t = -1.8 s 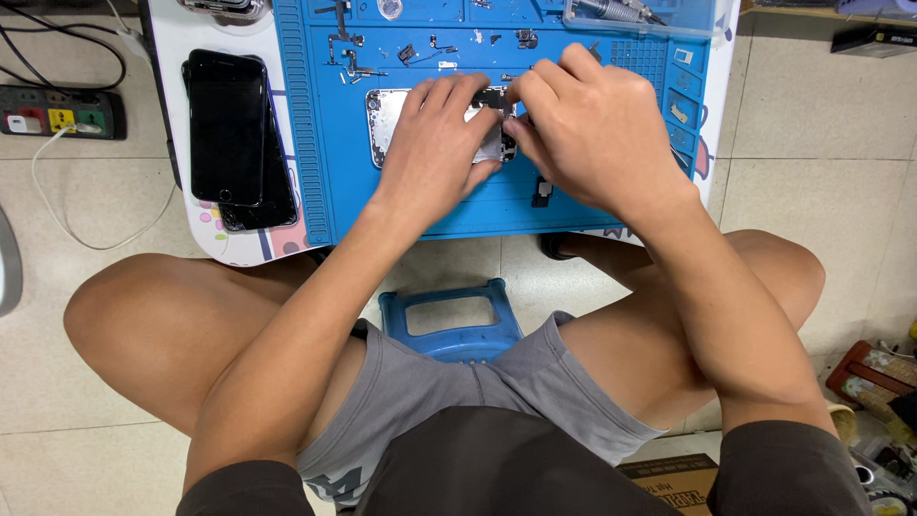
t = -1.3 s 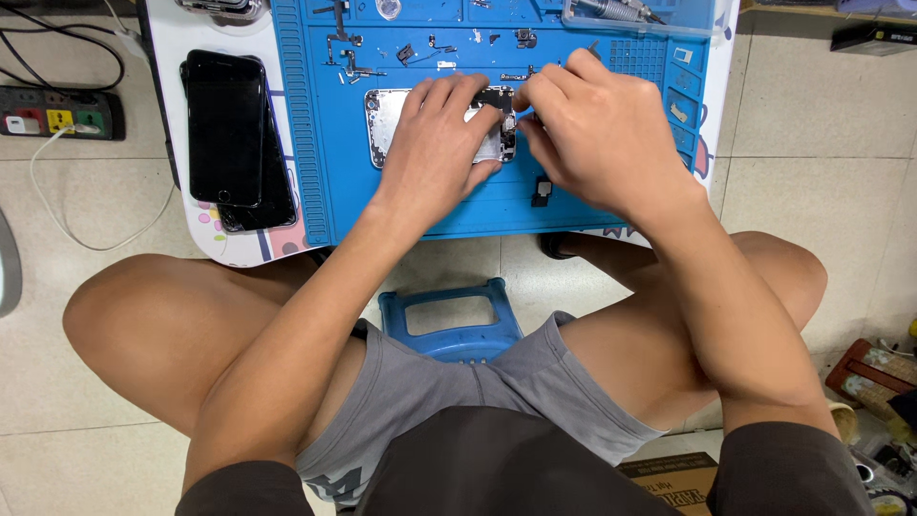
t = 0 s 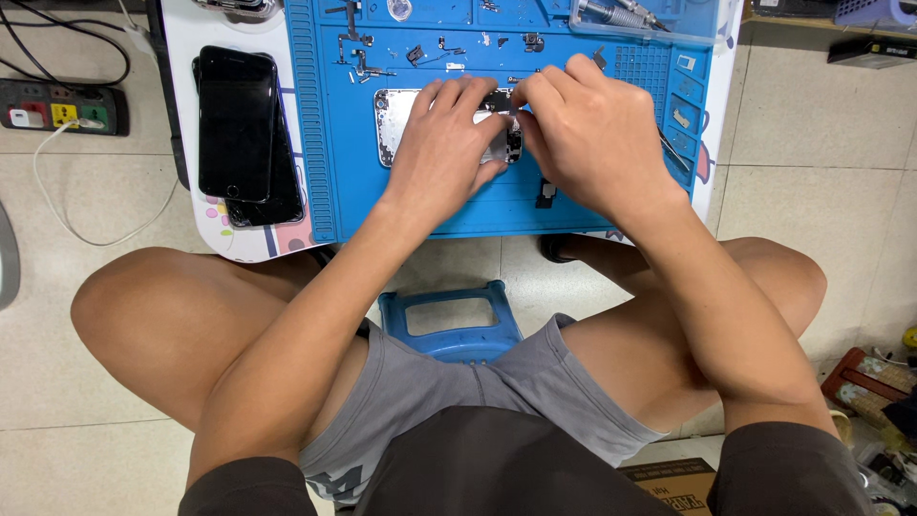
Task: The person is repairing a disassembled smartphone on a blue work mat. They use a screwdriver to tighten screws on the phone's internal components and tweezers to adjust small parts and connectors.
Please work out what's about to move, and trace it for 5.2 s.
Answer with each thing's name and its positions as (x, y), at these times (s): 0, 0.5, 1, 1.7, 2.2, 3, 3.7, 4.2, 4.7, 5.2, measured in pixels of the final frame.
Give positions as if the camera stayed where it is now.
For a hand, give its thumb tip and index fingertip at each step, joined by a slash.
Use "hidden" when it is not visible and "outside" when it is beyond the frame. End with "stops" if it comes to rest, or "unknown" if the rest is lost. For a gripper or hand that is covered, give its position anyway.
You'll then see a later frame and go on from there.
silver precision screwdriver: hidden hidden hidden (577, 109) (567, 109) (565, 108) (602, 92) (627, 91) (601, 93) (601, 99)
left hand: (501, 163)/(504, 118) (503, 163)/(507, 115) (500, 165)/(500, 117) (500, 163)/(506, 114) (501, 152)/(507, 94) (475, 166)/(475, 180) (492, 164)/(484, 187) (492, 181)/(491, 208) (485, 179)/(485, 204) (481, 179)/(481, 191)
right hand: (524, 104)/(535, 102) (523, 110)/(534, 99) (522, 107)/(529, 91) (561, 99)/(559, 81) (546, 111)/(561, 84) (550, 113)/(565, 90) (575, 94)/(600, 69) (597, 83)/(630, 66) (575, 86)/(603, 69) (576, 93)/(604, 73)

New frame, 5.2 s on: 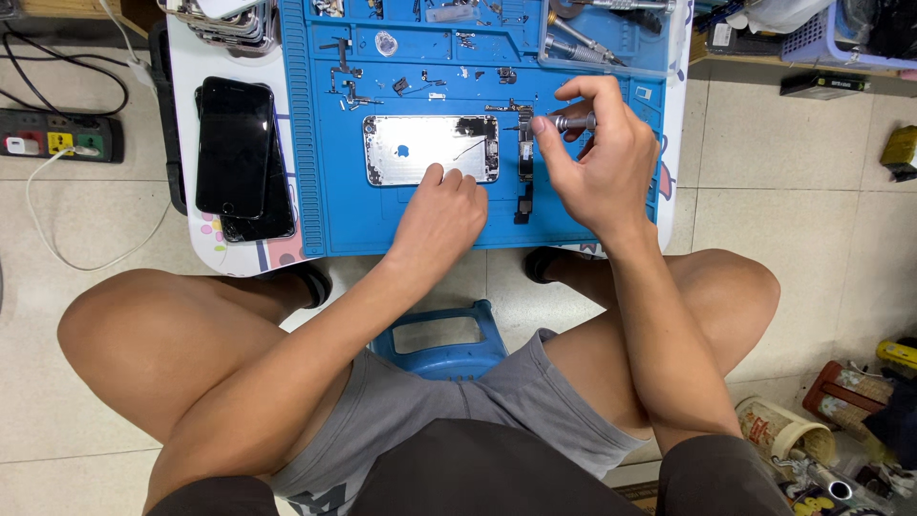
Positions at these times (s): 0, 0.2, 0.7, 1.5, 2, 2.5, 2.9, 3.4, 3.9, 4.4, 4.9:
silver precision screwdriver: (562, 123) (565, 123) (559, 129) (569, 104) (579, 103) (563, 84) (571, 98) (567, 110) stops
left hand: (461, 199)/(462, 210) (460, 198)/(462, 214) (469, 207)/(467, 226) (476, 164)/(474, 168) (501, 149)/(474, 135) (497, 145)/(478, 119) (493, 136)/(474, 111) (490, 136)/(473, 113) (487, 135)/(477, 111) (490, 139)/(478, 115) (492, 141)/(480, 117)
right hand: (539, 118)/(563, 101) (544, 118)/(566, 100) (536, 122)/(557, 105) (565, 91)/(587, 73) (586, 93)/(579, 87) (605, 79)/(561, 74) (553, 103)/(547, 84) (544, 113)/(544, 105) (545, 118)/(540, 105) stops

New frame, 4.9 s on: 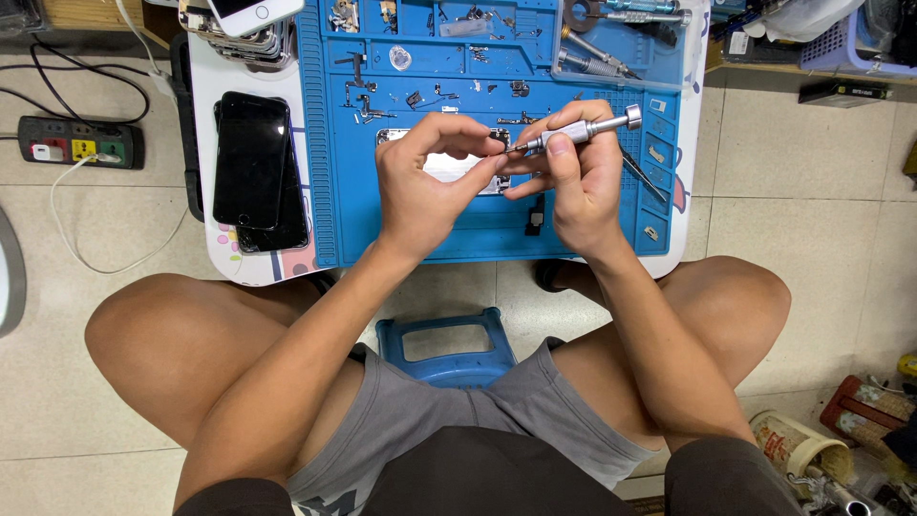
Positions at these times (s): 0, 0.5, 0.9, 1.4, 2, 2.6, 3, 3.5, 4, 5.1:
silver precision screwdriver: (577, 132) (578, 130) (565, 129) (544, 133) (538, 134) (534, 138) (536, 135) (532, 132) (523, 136) hidden
left hand: (504, 157)/(493, 133) (511, 162)/(498, 128) (503, 204)/(496, 152) (500, 208)/(496, 159) (495, 206)/(495, 159) (492, 204)/(496, 158) (496, 204)/(494, 152) (475, 174)/(480, 157) (462, 151)/(474, 148) (497, 180)/(487, 153)
right hand: (557, 138)/(553, 124) (560, 133)/(556, 120) (539, 137)/(541, 129) (525, 141)/(528, 134) (520, 143)/(522, 136) (513, 146)/(516, 138) (508, 150)/(537, 97) (530, 131)/(522, 119) (517, 126)/(511, 123) (517, 128)/(514, 127)

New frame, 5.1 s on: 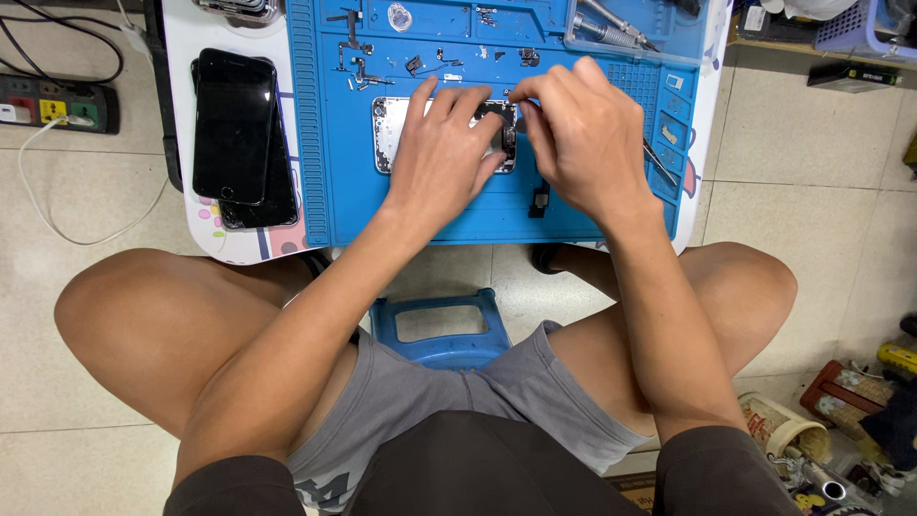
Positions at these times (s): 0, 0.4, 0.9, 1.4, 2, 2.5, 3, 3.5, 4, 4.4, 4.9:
right hand: (528, 99)/(525, 97) (530, 98)/(525, 94) (526, 94)/(531, 94) (526, 92)/(536, 99) (537, 94)/(530, 90) (515, 84)/(529, 89) (522, 107)/(536, 95) (534, 122)/(540, 114) (536, 123)/(525, 105) (522, 117)/(529, 98) (505, 120)/(525, 95)

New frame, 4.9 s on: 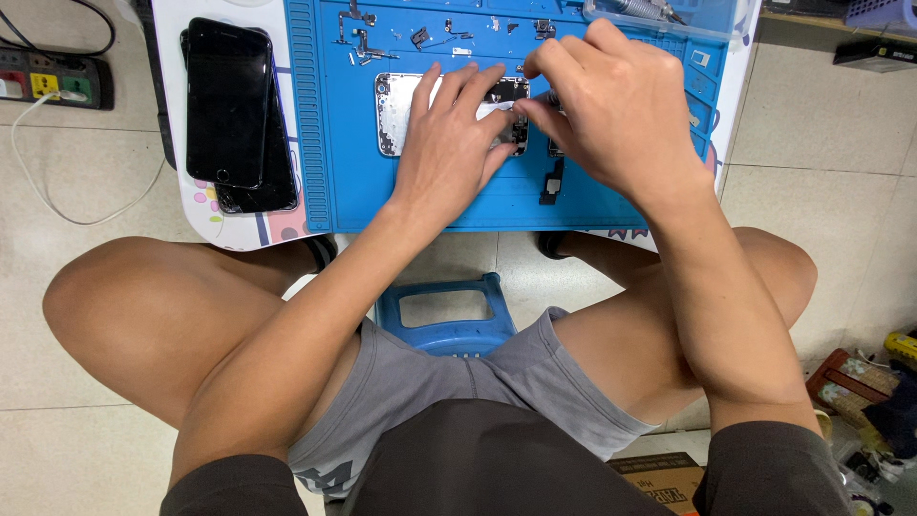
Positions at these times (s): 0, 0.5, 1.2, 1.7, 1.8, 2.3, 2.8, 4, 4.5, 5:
silver precision screwdriver: (546, 100) (546, 102) (588, 103) (580, 109) (578, 103) (580, 86) (571, 90) (565, 91) (559, 91) (567, 89)
right hand: (520, 100)/(544, 73) (549, 101)/(540, 81) (561, 104)/(583, 82) (550, 120)/(573, 100) (544, 115)/(570, 102) (560, 92)/(565, 79) (550, 98)/(553, 88) (534, 81)/(552, 67) (547, 91)/(553, 73) (548, 88)/(557, 71)

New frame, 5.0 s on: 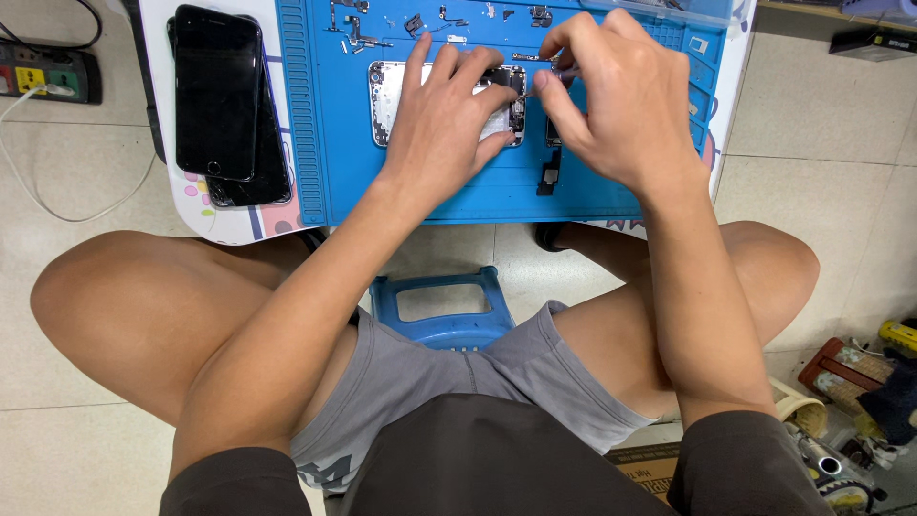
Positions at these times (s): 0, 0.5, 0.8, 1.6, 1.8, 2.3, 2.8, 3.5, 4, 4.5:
silver precision screwdriver: (563, 75) (552, 81) (538, 89) (544, 88) (548, 84) (551, 86) (547, 79) (549, 83) (564, 80) (557, 85)
left hand: (515, 135)/(511, 95) (514, 137)/(510, 95) (513, 135)/(508, 95) (515, 135)/(502, 107) stops
right hand: (544, 74)/(553, 56) (543, 84)/(548, 66) (524, 90)/(538, 75) (555, 100)/(543, 79) (536, 86)/(551, 71) (542, 87)/(558, 82) (526, 78)/(574, 81) (523, 81)/(562, 65) (538, 79)/(569, 65) (530, 80)/(577, 80)

